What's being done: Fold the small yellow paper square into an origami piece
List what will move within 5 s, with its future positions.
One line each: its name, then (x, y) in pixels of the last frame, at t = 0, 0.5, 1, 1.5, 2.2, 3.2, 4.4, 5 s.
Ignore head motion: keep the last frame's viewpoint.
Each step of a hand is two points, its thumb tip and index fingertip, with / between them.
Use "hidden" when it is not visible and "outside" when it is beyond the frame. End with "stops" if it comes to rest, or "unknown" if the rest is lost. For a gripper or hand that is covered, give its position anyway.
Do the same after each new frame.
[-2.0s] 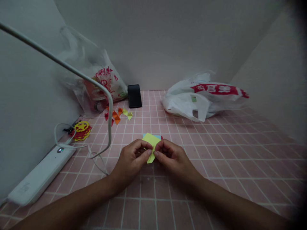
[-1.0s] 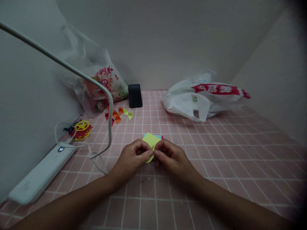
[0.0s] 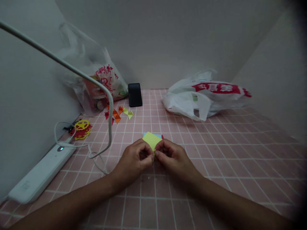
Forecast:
small yellow origami paper: (153, 153) (153, 157) (152, 156) (152, 157) (152, 158) (153, 160) (149, 152) (150, 154)
left hand: (153, 155)/(152, 159) (155, 155)/(152, 156) (153, 150)/(152, 155) (154, 151)/(153, 154) (155, 151)/(152, 153) (156, 154)/(155, 157) (151, 145)/(148, 149) (153, 147)/(149, 150)
right hand: (155, 152)/(158, 154) (155, 151)/(159, 155) (153, 149)/(157, 154) (153, 152)/(157, 155) (152, 153)/(157, 154) (154, 152)/(158, 156) (151, 159)/(151, 157) (150, 159)/(153, 159)

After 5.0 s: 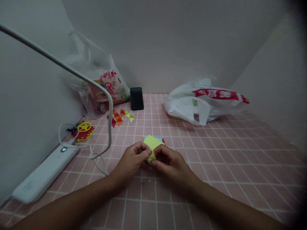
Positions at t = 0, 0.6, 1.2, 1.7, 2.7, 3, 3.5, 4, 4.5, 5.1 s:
small yellow origami paper: (152, 157) (155, 150) (155, 152) (156, 155) (158, 152) (159, 152) (159, 153) (154, 151) (154, 152) (155, 154)
left hand: (155, 150)/(150, 153) (156, 154)/(152, 151) (151, 153)/(152, 155) (157, 156)/(153, 154) (157, 153)/(152, 156) (158, 155)/(152, 157) (161, 158)/(155, 162) (152, 145)/(152, 155) (154, 146)/(153, 156) (155, 150)/(154, 156)
right hand: (151, 162)/(154, 162) (157, 154)/(159, 154) (160, 155)/(159, 156) (158, 152)/(160, 153) (161, 145)/(166, 153) (163, 143)/(166, 152) (161, 145)/(164, 154) (156, 151)/(161, 156) stops

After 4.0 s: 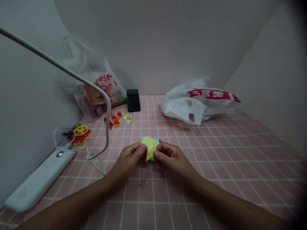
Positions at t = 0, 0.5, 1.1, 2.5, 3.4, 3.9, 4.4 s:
left hand: (148, 146)/(148, 156) (150, 147)/(149, 157) (152, 151)/(150, 157) (151, 152)/(148, 160) (154, 155)/(151, 163) (153, 154)/(150, 160) (153, 154)/(150, 160)

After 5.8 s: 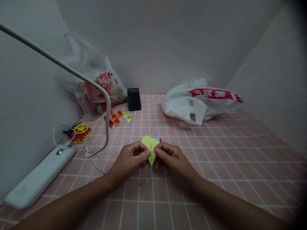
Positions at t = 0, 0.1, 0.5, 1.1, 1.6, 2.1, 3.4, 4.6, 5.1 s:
small yellow origami paper: (152, 154) (152, 155) (152, 155) (152, 155) (153, 153) (153, 154) (152, 154) (152, 160) (152, 161)

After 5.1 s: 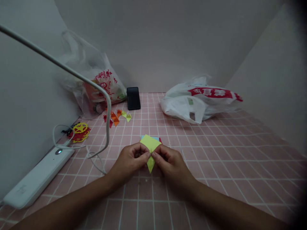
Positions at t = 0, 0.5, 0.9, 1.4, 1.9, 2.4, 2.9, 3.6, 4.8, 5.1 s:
small yellow origami paper: (151, 160) (150, 160) (150, 160) (149, 163) (149, 165) (151, 153) (149, 152) (152, 153) (151, 158) (150, 158)
left hand: (152, 153)/(149, 156) (153, 154)/(149, 156) (153, 155)/(148, 158) (153, 159)/(149, 160) (153, 161)/(149, 162) (156, 159)/(151, 153) (154, 156)/(148, 158) (152, 156)/(147, 156) (152, 152)/(147, 157) (153, 151)/(149, 157)
right hand: (152, 153)/(156, 162) (152, 153)/(155, 161) (152, 153)/(154, 162) (149, 153)/(155, 159) (149, 154)/(156, 164) (155, 145)/(157, 157) (151, 153)/(156, 157) (151, 151)/(155, 156) (152, 152)/(155, 160) (152, 152)/(157, 162)

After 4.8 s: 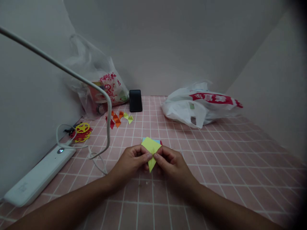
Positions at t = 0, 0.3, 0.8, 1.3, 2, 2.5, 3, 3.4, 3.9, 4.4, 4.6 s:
small yellow origami paper: (152, 160) (152, 161) (152, 163) (154, 157) (153, 160) (153, 156) (155, 154) (156, 153) (155, 156) (154, 156) (155, 159)
left hand: (154, 154)/(149, 159) (155, 154)/(150, 159) (157, 158)/(151, 164) (158, 160)/(150, 164) (156, 162)/(149, 165) (155, 157)/(148, 161) (154, 155)/(148, 159) (154, 154)/(147, 158) (156, 155)/(150, 159) (156, 156)/(149, 161) (157, 160)/(150, 165)
right hand: (153, 154)/(157, 162) (154, 154)/(158, 164) (153, 153)/(158, 162) (155, 149)/(158, 160) (152, 154)/(158, 162) (154, 152)/(158, 159) (158, 147)/(162, 157) (161, 144)/(163, 154) (157, 150)/(159, 161) (153, 151)/(157, 158) (152, 153)/(159, 161)

